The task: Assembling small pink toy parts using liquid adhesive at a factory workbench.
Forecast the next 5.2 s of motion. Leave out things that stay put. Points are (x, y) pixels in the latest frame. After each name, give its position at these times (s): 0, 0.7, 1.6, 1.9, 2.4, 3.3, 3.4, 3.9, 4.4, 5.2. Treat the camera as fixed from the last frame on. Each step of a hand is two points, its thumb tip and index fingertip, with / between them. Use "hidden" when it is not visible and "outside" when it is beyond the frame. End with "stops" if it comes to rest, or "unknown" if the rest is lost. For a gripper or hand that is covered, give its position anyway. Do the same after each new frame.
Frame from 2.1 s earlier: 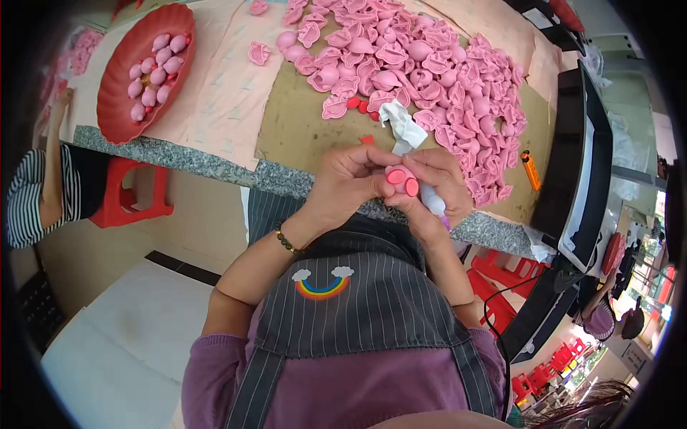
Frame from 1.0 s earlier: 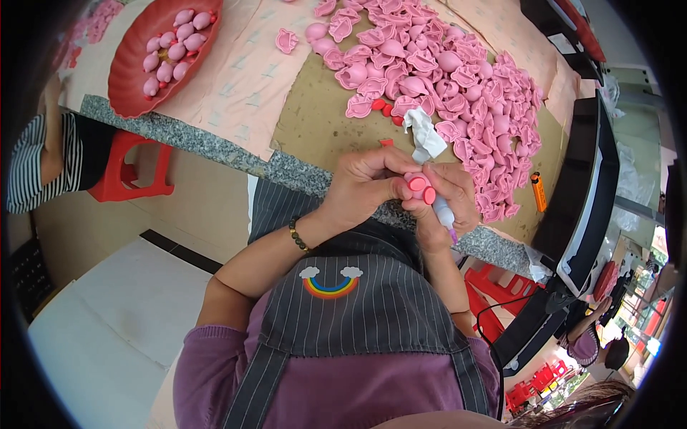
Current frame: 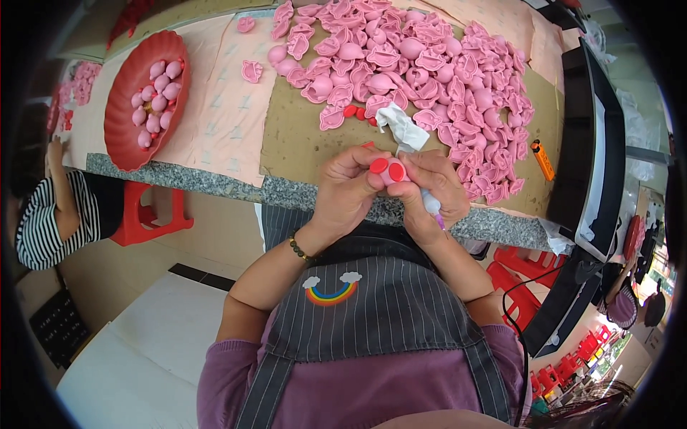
pink toy body with red feet: (388, 172) (402, 172) (390, 161) (391, 166) (395, 171) (405, 165) (402, 164) (144, 128) (162, 106) (162, 106)
glue bottle with purple nozzle: (430, 203) (436, 190) (424, 178) (424, 182) (432, 182) (443, 175) (441, 174) (438, 160) (378, 132) (432, 162)
pink half shell: (332, 117) (332, 117) (332, 117) (332, 117) (332, 117) (332, 117) (332, 117) (332, 117) (329, 121) (367, 161)
red toy feet piece: (355, 112) (355, 112) (355, 112) (355, 112) (355, 112) (355, 112) (355, 112) (355, 112) (351, 116) (407, 149)
left hand: (374, 177)/(380, 159) (393, 183)/(390, 150) (383, 169)/(387, 140) (376, 173)/(378, 139) (392, 185)/(393, 161) (392, 180)/(399, 157) (391, 181)/(398, 158) (154, 113)/(145, 98) (329, 123)/(324, 106) (368, 161)/(372, 145)
right hand: (388, 184)/(406, 164) (413, 188)/(405, 156) (389, 178)/(396, 147) (383, 181)/(393, 156) (398, 183)/(403, 159) (408, 172)/(412, 156) (407, 169)/(410, 154) (409, 150)/(407, 126) (369, 128)/(358, 105) (422, 158)/(413, 135)

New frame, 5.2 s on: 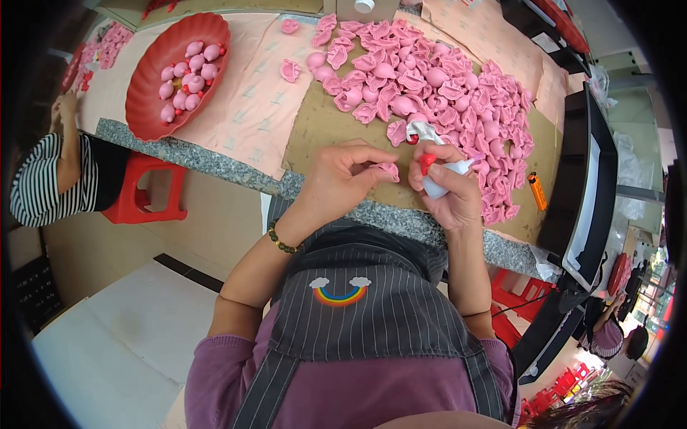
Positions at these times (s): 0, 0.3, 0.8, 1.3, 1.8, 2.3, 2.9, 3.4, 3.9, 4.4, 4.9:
glue bottle with purple nozzle: (443, 178) (442, 187) (442, 186) (442, 195) (437, 199) (434, 202) (438, 188) (442, 195) (433, 203) (438, 191) (437, 189)
pink half shell: (386, 171) (392, 173) (395, 176) (395, 172) (399, 180) (395, 182) (399, 172) (411, 174) (404, 178) (412, 177) (408, 173)
red toy feet piece: (426, 162) (410, 170) (419, 173) (411, 179) (410, 182) (406, 185) (401, 180) (398, 174) (393, 172) (401, 167) (398, 161)
left hand: (385, 172)/(390, 158) (395, 176)/(403, 162) (399, 180)/(403, 163) (395, 175)/(401, 158) (395, 187)/(405, 171) (390, 186)/(401, 175) (396, 181)/(403, 160) (397, 185)/(401, 159) (391, 186)/(398, 165) (400, 181)/(403, 165) (399, 172)/(404, 150)
right hand: (435, 174)/(429, 153) (412, 185)/(411, 176) (420, 178)/(426, 163) (412, 187)/(418, 170) (411, 186)/(416, 174) (404, 189)/(410, 179) (414, 177)/(415, 165) (414, 179)/(415, 169) (406, 186)/(407, 175) (412, 183)/(412, 174) (409, 179)/(408, 168)

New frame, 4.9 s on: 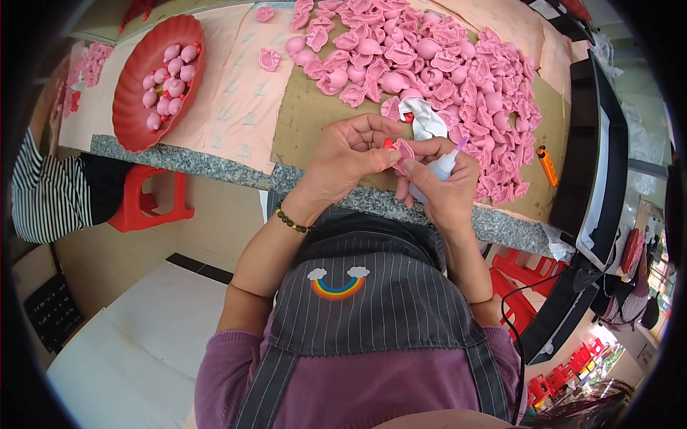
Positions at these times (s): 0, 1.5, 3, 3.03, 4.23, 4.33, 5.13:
glue bottle with purple nozzle: (438, 171) (467, 179) (455, 179) (455, 179) (457, 176) stops
right hand: (406, 162)/(405, 149) (452, 186)/(469, 167) (431, 183)/(454, 168) (431, 184)/(453, 168) (437, 178)/(456, 163) (436, 181)/(455, 166) (443, 177)/(461, 166)

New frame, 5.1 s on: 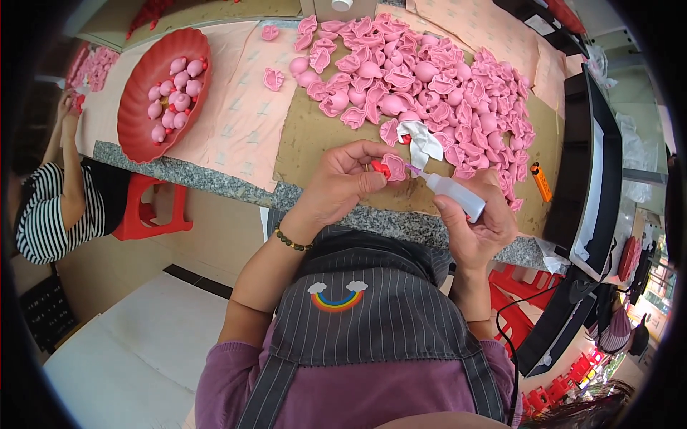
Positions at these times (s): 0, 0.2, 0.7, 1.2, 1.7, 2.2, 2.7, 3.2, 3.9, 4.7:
left hand: (382, 178)/(394, 151) (380, 176)/(394, 148) (376, 167)/(387, 143) (371, 165)/(385, 141) (372, 166)/(386, 142) (374, 167)/(387, 141) (373, 166)/(387, 142) (373, 166)/(387, 141) (377, 169)/(389, 143) (379, 173)/(393, 148)

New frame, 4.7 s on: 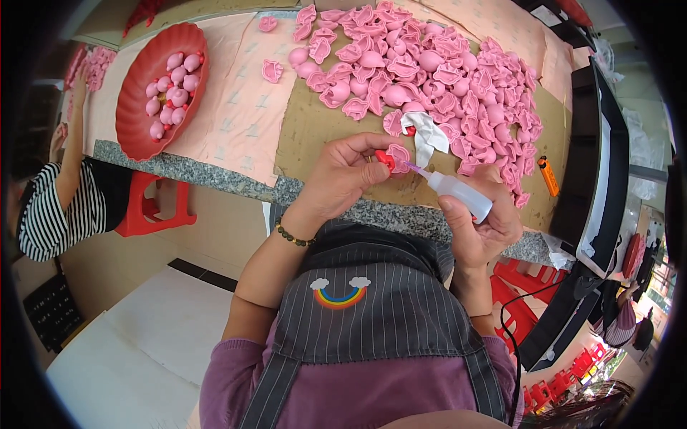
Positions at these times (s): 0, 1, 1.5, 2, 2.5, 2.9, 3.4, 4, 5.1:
glue bottle with purple nozzle: (462, 195) (456, 200) (455, 198) (459, 201) (458, 200) (465, 197) (484, 193) (525, 179) (543, 140)
pink half shell: (398, 158) (397, 156) (396, 155) (392, 151) (393, 151) (393, 154) (388, 156) (390, 159) (383, 154)
red toy feet piece: (385, 160) (385, 160) (384, 158) (378, 153) (380, 154) (378, 157) (374, 160) (376, 164) (369, 157)
left hand: (383, 166)/(397, 140) (379, 168)/(393, 139) (379, 167)/(393, 137) (367, 154)/(391, 131) (372, 157)/(392, 131) (373, 160)/(392, 135) (373, 161)/(388, 139) (378, 173)/(388, 140) (368, 164)/(382, 140)
right hand: (441, 197)/(460, 185) (435, 203)/(455, 189) (433, 200)/(453, 188) (439, 203)/(458, 191) (438, 203)/(456, 190) (446, 199)/(464, 188) (481, 209)/(479, 183) (503, 177)/(524, 170) (521, 126)/(525, 124)

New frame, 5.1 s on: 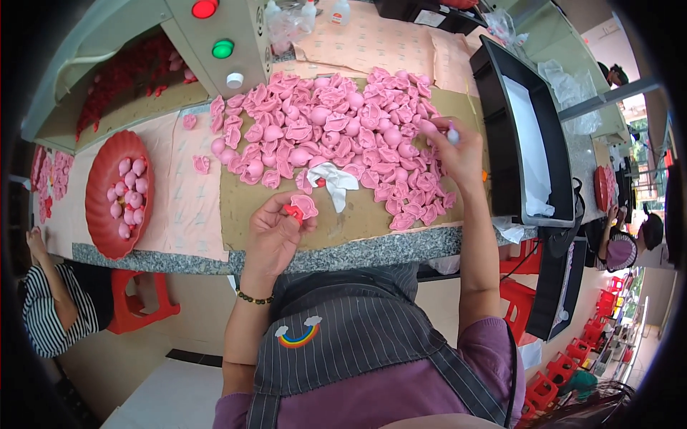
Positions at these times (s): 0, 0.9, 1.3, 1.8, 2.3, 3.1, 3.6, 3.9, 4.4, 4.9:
glue bottle with purple nozzle: (453, 135) (384, 207) (384, 218) (386, 217) (383, 219) (381, 222) (380, 223) (380, 225) (375, 231) (365, 228)
pink half shell: (304, 206) (320, 199) (326, 201) (339, 209) (340, 212) (340, 212) (340, 213) (340, 213) (342, 214) (338, 223)
red toy feet piece: (293, 212) (309, 206) (315, 205) (330, 212) (334, 214) (334, 216) (335, 217) stops
pink rounded half shell: (426, 128) (353, 200) (353, 212) (350, 208) (347, 210) (348, 210) (346, 211) (345, 211) (346, 212) (345, 218)
left hand: (292, 219)/(300, 194) (307, 210)/(315, 189) (309, 210)/(323, 190) (327, 217)/(337, 196) (329, 222)/(339, 198) (327, 220)/(337, 196) (330, 221)/(339, 195) (334, 223)/(339, 198) (338, 226)/(342, 201) (328, 231)/(334, 211)
right hand: (428, 132)/(431, 128) (354, 216)/(353, 195) (357, 226)/(351, 204) (350, 225)/(353, 195) (346, 225)/(351, 200) (346, 220)/(348, 204) (344, 223)/(349, 205) (346, 220)/(348, 205) (350, 216)/(345, 204) (333, 245)/(335, 204)

